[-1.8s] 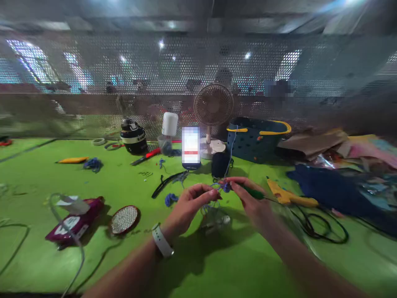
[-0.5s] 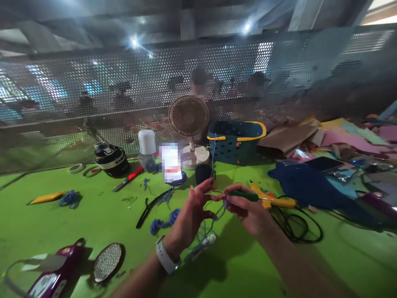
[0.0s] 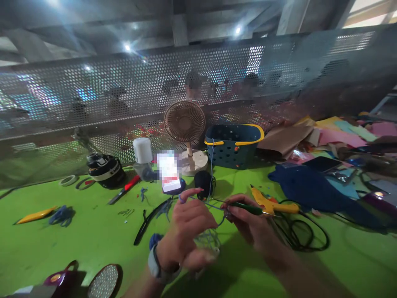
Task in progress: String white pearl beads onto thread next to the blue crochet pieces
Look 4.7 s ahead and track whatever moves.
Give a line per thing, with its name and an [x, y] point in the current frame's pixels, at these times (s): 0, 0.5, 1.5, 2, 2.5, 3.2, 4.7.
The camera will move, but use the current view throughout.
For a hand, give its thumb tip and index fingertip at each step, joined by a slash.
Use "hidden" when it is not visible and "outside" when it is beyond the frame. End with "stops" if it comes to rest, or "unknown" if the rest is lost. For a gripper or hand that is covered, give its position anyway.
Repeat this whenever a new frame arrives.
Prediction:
green-handled crochet hook: [242, 206] [235, 221] [228, 236] [221, 231] [218, 238] [218, 237] [222, 238]
small blue crochet piece with working yarn: [226, 212] [213, 212] [203, 227] [200, 222] [203, 226] [203, 227] [205, 232]
left hand: [217, 246]/[220, 230] [219, 217]/[216, 204] [204, 228]/[199, 205] [203, 225]/[194, 201] [205, 229]/[198, 204] [206, 231]/[202, 207] [208, 236]/[203, 210]
right hand: [228, 207]/[231, 202] [225, 213]/[213, 211] [210, 235]/[207, 229] [210, 231]/[204, 223] [212, 238]/[204, 229] stops

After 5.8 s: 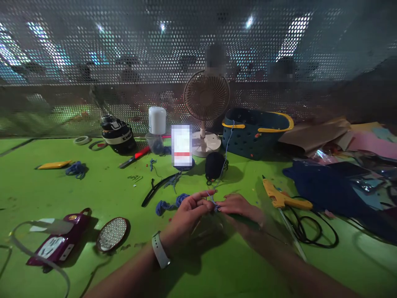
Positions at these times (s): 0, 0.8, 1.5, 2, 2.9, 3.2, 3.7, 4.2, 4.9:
left hand: [214, 205]/[215, 191] [218, 211]/[217, 195] [216, 207]/[213, 188] [216, 206]/[210, 185] [218, 207]/[199, 175] [217, 208]/[206, 179] [215, 206]/[203, 180] stops

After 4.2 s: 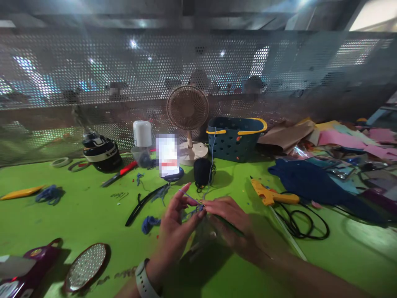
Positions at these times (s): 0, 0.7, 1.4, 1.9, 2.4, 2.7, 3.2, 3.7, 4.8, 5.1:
left hand: [203, 210]/[189, 184] [202, 210]/[189, 186] [202, 211]/[195, 197] [203, 209]/[191, 187] [201, 209]/[191, 188] [202, 211]/[192, 191] [201, 210]/[196, 200] [203, 210]/[192, 188] [202, 208]/[193, 190] [201, 207]/[193, 192]

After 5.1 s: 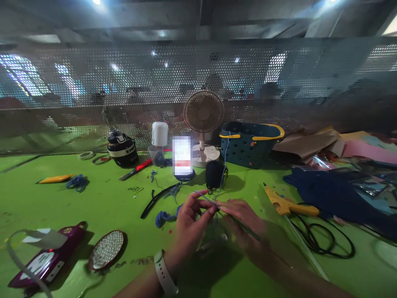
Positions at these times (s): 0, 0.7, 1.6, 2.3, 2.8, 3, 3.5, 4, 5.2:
green-handled crochet hook: [237, 222] [239, 219] [237, 221] [239, 221] [241, 221] [242, 219] [248, 224] [251, 216] [253, 213]
left hand: [216, 206]/[207, 192] [218, 210]/[204, 186] [218, 211]/[205, 186] [217, 208]/[199, 180] [219, 209]/[193, 180] [218, 208]/[196, 181] [219, 209]/[199, 181] [218, 211]/[200, 178] [218, 212]/[206, 181]
right hand: [226, 218]/[219, 210] [226, 215]/[218, 209] [223, 219]/[217, 212] [225, 216]/[218, 210] [227, 215]/[221, 211] [227, 214]/[221, 210] [231, 215]/[225, 216] [236, 213]/[230, 211] [238, 210]/[230, 208]

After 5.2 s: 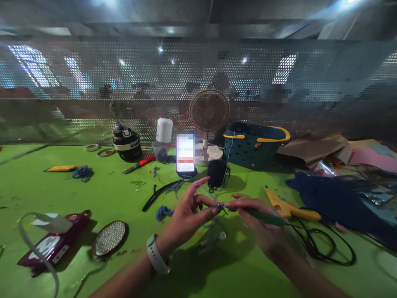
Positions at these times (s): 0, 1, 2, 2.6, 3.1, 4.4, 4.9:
green-handled crochet hook: [254, 214] [247, 223] [244, 220] [249, 224] [250, 222] [234, 220] [237, 220]
left hand: [219, 210]/[208, 179] [217, 208]/[207, 177] [217, 206]/[205, 179] [218, 205]/[209, 184] [217, 205]/[209, 185] [212, 205]/[199, 176] [217, 208]/[193, 173]
right hand: [239, 210]/[232, 207] [230, 216]/[222, 215] [234, 223]/[223, 217] [232, 214]/[224, 214] [233, 217]/[227, 215] [225, 223]/[215, 218] [231, 219]/[218, 214]

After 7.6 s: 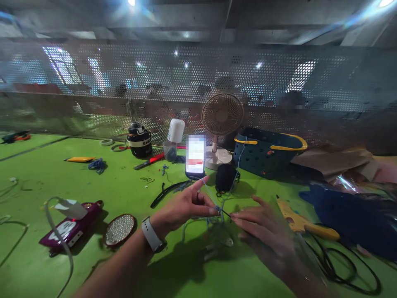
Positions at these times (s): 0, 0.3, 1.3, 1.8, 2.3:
green-handled crochet hook: [244, 230] [245, 230] [247, 219] stops
left hand: [216, 212]/[209, 177] [214, 213]/[211, 178] [219, 215]/[211, 178] [213, 217]/[217, 187] [227, 221]/[210, 176]
right hand: [242, 231]/[233, 223] [243, 233]/[236, 225] [246, 218]/[238, 214] [245, 219]/[241, 217] [243, 214]/[236, 216]

